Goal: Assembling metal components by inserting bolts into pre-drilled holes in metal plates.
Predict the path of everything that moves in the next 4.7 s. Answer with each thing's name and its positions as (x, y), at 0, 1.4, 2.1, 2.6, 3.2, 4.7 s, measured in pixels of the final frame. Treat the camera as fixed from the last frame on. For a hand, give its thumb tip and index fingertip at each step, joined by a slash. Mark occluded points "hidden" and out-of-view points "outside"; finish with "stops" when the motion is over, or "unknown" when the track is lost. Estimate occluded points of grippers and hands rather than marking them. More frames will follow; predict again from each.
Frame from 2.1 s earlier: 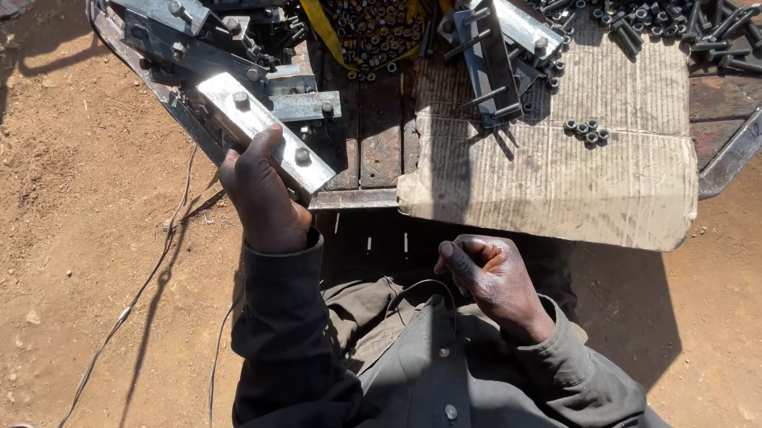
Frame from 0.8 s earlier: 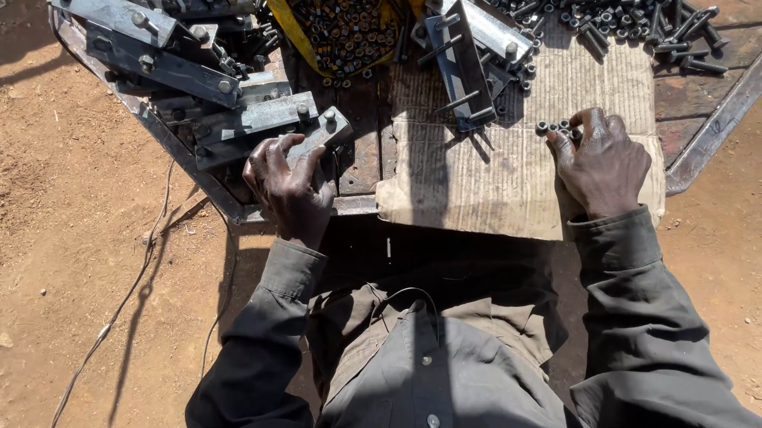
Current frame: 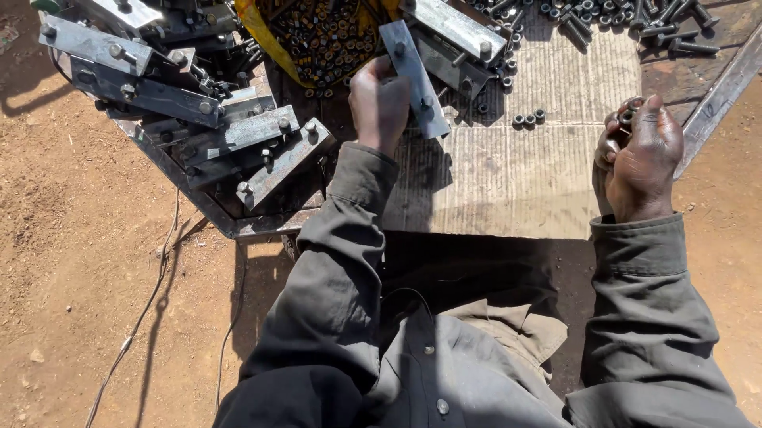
steel angle bracket with bolts: (414, 80) (391, 267) (364, 263) (360, 265) (364, 263) (339, 254)
left hand: (408, 69)/(407, 64) (354, 205)/(382, 196) (347, 204)/(371, 228) (345, 207)/(363, 228) (346, 206)/(368, 229) (337, 213)/(348, 229)
right hand: (657, 95)/(629, 111) (424, 200)/(422, 225) (431, 216)/(418, 234) (424, 217)/(413, 204) (419, 215)/(408, 223) (410, 251)/(422, 284)

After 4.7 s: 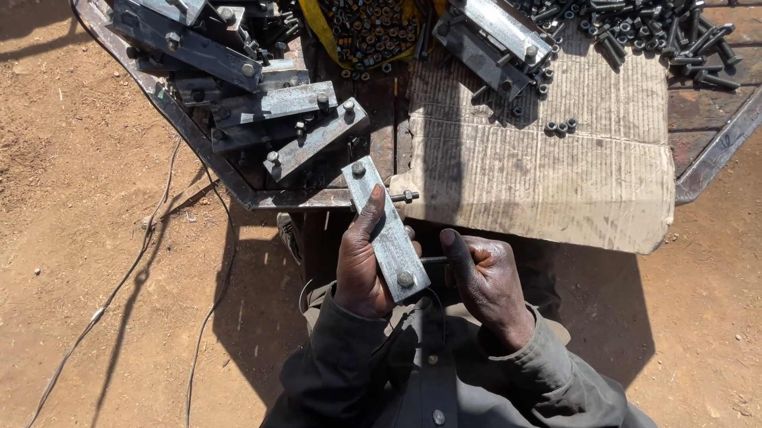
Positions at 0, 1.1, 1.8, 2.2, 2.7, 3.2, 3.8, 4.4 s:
steel angle bracket with bolts: (386, 229) (364, 225) (391, 237) (391, 247) (390, 274) (403, 282) (424, 279) (419, 284)
steel hex nut: (571, 124) (571, 124) (569, 122) (537, 142) (455, 197) (454, 210) (467, 202) hidden
left hand: (384, 190)/(392, 208) (354, 184)/(360, 213) (406, 204)/(406, 191) (407, 198)/(383, 186) (384, 208)/(429, 215) (403, 225)/(433, 239) (417, 204)/(428, 176) (438, 243)/(424, 182)
right hand: (446, 237)/(451, 272) (435, 237)/(420, 234) (568, 115)/(570, 106) (589, 127)/(593, 113) (434, 199)/(431, 184) (445, 212)/(438, 203) (457, 205)/(459, 196) (447, 201)/(446, 236)

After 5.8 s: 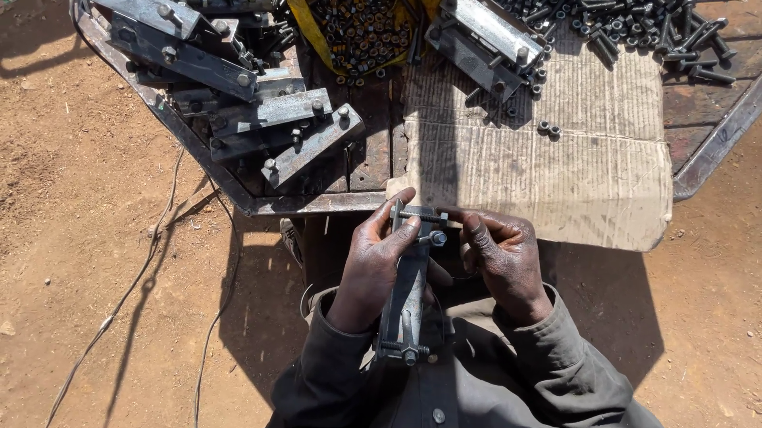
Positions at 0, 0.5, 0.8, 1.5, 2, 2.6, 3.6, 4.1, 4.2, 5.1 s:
steel angle bracket with bolts: (407, 283) (409, 283) (409, 283) (408, 284) (408, 283) (410, 283) (369, 239) (371, 241) stops
left hand: (416, 213)/(406, 175) (421, 220)/(409, 181) (422, 224)/(411, 184) (424, 220)/(413, 181) (423, 225)/(413, 186) (430, 219)/(417, 183) (339, 196)/(387, 199) (336, 199)/(386, 202) (339, 199)/(379, 199) (342, 198)/(373, 199)
right hand: (463, 212)/(448, 219) (447, 224)/(441, 209) (443, 229)/(451, 195) (461, 209)/(474, 183) (443, 226)/(482, 167) (459, 206)/(460, 193) (421, 258)/(412, 245) (408, 285)/(405, 270) (404, 281)/(403, 279) (415, 277)/(424, 290)

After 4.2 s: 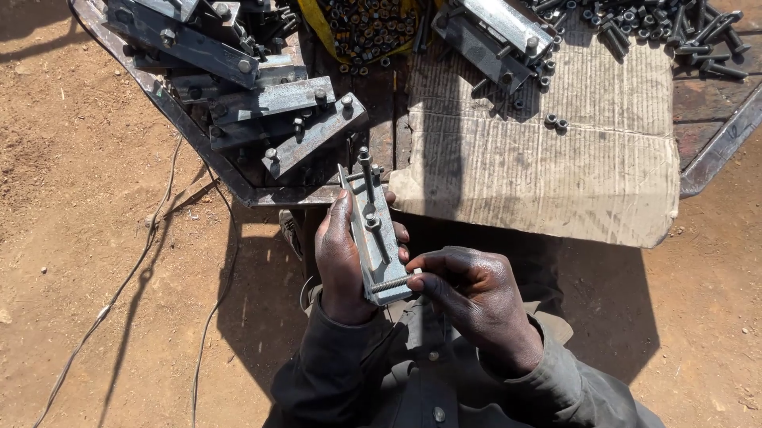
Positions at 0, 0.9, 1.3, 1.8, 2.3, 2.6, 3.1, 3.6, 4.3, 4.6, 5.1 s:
steel angle bracket with bolts: (376, 235) (379, 237) (381, 236) (380, 237) (380, 238) (381, 236) (379, 236) (371, 232) (287, 103) (284, 108) (275, 111)
left hand: (343, 192)/(384, 192) (347, 190)/(378, 192) (356, 188)/(373, 191) (356, 193)/(372, 193) (355, 195)/(368, 193) (354, 195)/(378, 193) (351, 194)/(373, 194) (358, 190)/(358, 181) (311, 109)/(305, 68) (285, 125)/(296, 64) (440, 55)/(438, 53)
right hand: (410, 276)/(408, 274) (421, 273)/(429, 286) (441, 247)/(434, 230) (438, 254)/(428, 226) (412, 286)/(415, 224) (427, 257)/(428, 237) (424, 259)/(423, 240) (419, 268)/(418, 233) (433, 265)/(427, 246) (465, 233)/(458, 219) (542, 117)/(550, 115)

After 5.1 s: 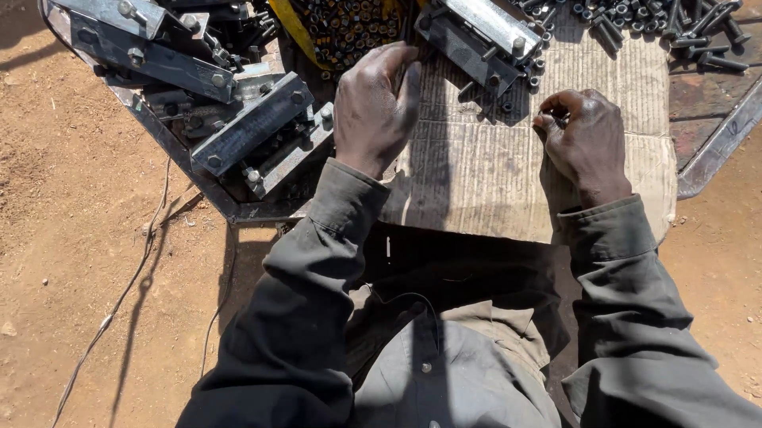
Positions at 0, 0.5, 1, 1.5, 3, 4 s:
steel angle bracket with bolts: (493, 23) (501, 17) (500, 4) (432, 133) (442, 277) (427, 281)
small bunch of steel nuts: (552, 118) (565, 107) (580, 95) (598, 80) hidden hidden
left hand: (419, 60)/(419, 56) (474, 3)/(465, 23) outside/(468, 4) (403, 82)/(418, 88) (420, 194)/(446, 189) (407, 191)/(441, 190)
right hand: (534, 115)/(543, 112) (526, 81)/(538, 55) (540, 100)/(537, 97) (601, 73)/(592, 66) (472, 195)/(457, 203) (475, 214)/(458, 198)

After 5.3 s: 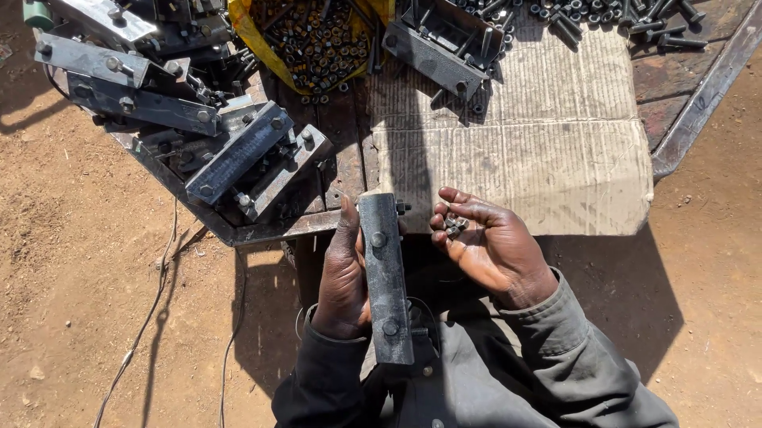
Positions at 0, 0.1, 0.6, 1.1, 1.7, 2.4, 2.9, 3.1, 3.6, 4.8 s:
steel angle bracket with bolts: (386, 279) (382, 277) (356, 276) (358, 282) (362, 286) (360, 288) (357, 285) (355, 286) (348, 287) (408, 248)
left hand: (357, 204)/(398, 212) (367, 213)/(387, 213) (354, 230)/(374, 192) (353, 234)/(378, 193) (366, 236)/(383, 208) (357, 241)/(388, 200) (353, 238)/(384, 193) (351, 237)/(382, 195) (345, 234)/(354, 227) (410, 227)/(405, 228)
right hand: (452, 210)/(439, 194) (447, 218)/(433, 198) (429, 222)/(413, 219) (407, 233)/(401, 221) (408, 222)/(401, 239) (418, 229)/(411, 250) (430, 221)/(400, 243) (428, 225)/(401, 231) (419, 223)/(396, 236) (392, 244)/(404, 267)

